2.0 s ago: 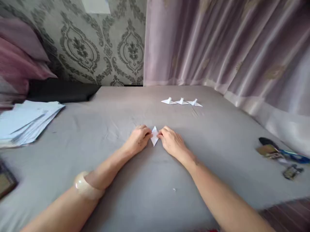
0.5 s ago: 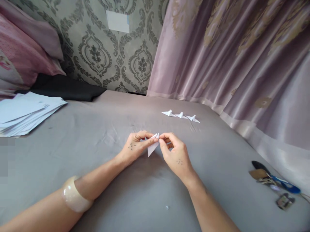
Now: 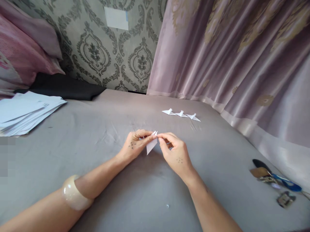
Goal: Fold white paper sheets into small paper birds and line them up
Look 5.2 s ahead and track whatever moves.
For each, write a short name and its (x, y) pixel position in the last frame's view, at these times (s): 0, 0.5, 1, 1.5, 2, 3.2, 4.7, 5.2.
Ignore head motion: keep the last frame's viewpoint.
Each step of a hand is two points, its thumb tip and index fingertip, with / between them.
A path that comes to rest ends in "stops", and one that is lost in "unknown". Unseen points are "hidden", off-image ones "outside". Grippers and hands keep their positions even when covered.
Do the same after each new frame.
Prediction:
white folded paper bird: (152, 144) (158, 141) (158, 143) (152, 148) (152, 150) (152, 151) (158, 141) (159, 134)
left hand: (156, 137)/(157, 137) (157, 142)/(160, 141) (159, 144)/(161, 143) (159, 142)/(162, 142) (160, 143)/(161, 144) (160, 144)/(160, 146) (160, 141)/(159, 140) (154, 142)/(160, 135)
right hand: (161, 139)/(156, 138) (161, 137)/(160, 145) (161, 140)/(161, 146) (161, 140)/(160, 143) (161, 142)/(160, 144) (163, 146)/(165, 146) (160, 139)/(158, 138) (160, 140)/(158, 134)

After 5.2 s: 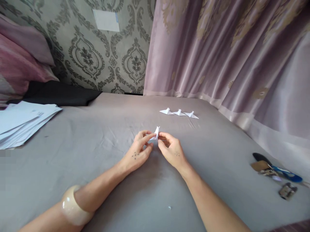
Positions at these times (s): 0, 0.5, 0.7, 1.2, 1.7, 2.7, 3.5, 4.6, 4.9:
white folded paper bird: (156, 135) (156, 141) (154, 142) (154, 143) (152, 146) stops
left hand: (153, 144)/(158, 136) (153, 143)/(157, 139) (152, 142)/(155, 141) (151, 147)/(153, 148) (153, 137)/(150, 143) (154, 145)/(153, 146) stops
right hand: (159, 141)/(156, 135) (161, 141)/(154, 136) (164, 140)/(153, 136) (156, 147)/(155, 147) (156, 146)/(155, 150) (160, 145)/(157, 143) (158, 147)/(155, 152) (155, 139)/(156, 147) (154, 142)/(157, 146)

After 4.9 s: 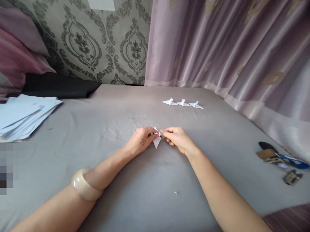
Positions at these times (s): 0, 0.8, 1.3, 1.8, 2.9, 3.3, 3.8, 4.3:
right hand: (159, 132)/(161, 136) (161, 133)/(163, 138) (162, 137)/(165, 138) (162, 139)/(166, 139) (163, 139)/(163, 141) (161, 136)/(160, 136) (161, 136)/(161, 139) (163, 131)/(159, 131)

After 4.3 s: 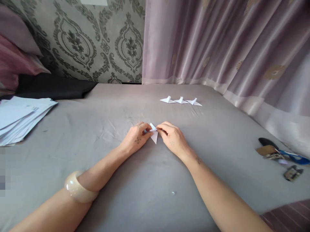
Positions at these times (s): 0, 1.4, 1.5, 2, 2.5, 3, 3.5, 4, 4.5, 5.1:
white folded paper bird: (154, 133) (149, 128) (149, 128) (148, 129) (141, 129) (144, 135) (144, 135) (144, 138) (142, 139) (138, 134)
left hand: (152, 133)/(152, 132) (147, 130)/(152, 131) (147, 130)/(151, 131) (145, 128)/(150, 127) (149, 127)/(151, 120) (153, 128)/(153, 128) (153, 128)/(152, 128) (154, 129)/(155, 131) (153, 129)/(154, 130) (147, 122)/(148, 125)
right hand: (160, 130)/(156, 130) (155, 134)/(149, 131) (155, 135)/(149, 131) (150, 132)/(151, 131) (152, 128)/(150, 130) (154, 128)/(153, 131) (156, 126)/(155, 130) (155, 128)/(157, 133) (153, 129)/(154, 132) (151, 132)/(151, 130)

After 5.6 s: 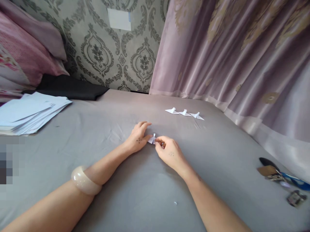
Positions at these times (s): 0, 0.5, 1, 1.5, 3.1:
white folded paper bird: (153, 139) (154, 141) (153, 140) (149, 141) (159, 107)
left hand: (150, 136)/(152, 126) (149, 141)/(152, 142) (150, 143)/(151, 145) (141, 129)/(143, 129) (140, 129)/(144, 129)

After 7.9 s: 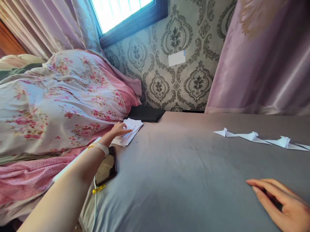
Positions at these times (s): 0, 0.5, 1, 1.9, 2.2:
white paper sheet: (131, 126) (129, 128) (125, 127) (243, 171) (235, 173)
left hand: (131, 130)/(127, 128) (130, 126)/(126, 129) (124, 124)/(123, 123) (225, 167)/(231, 163) (221, 168)/(222, 167)

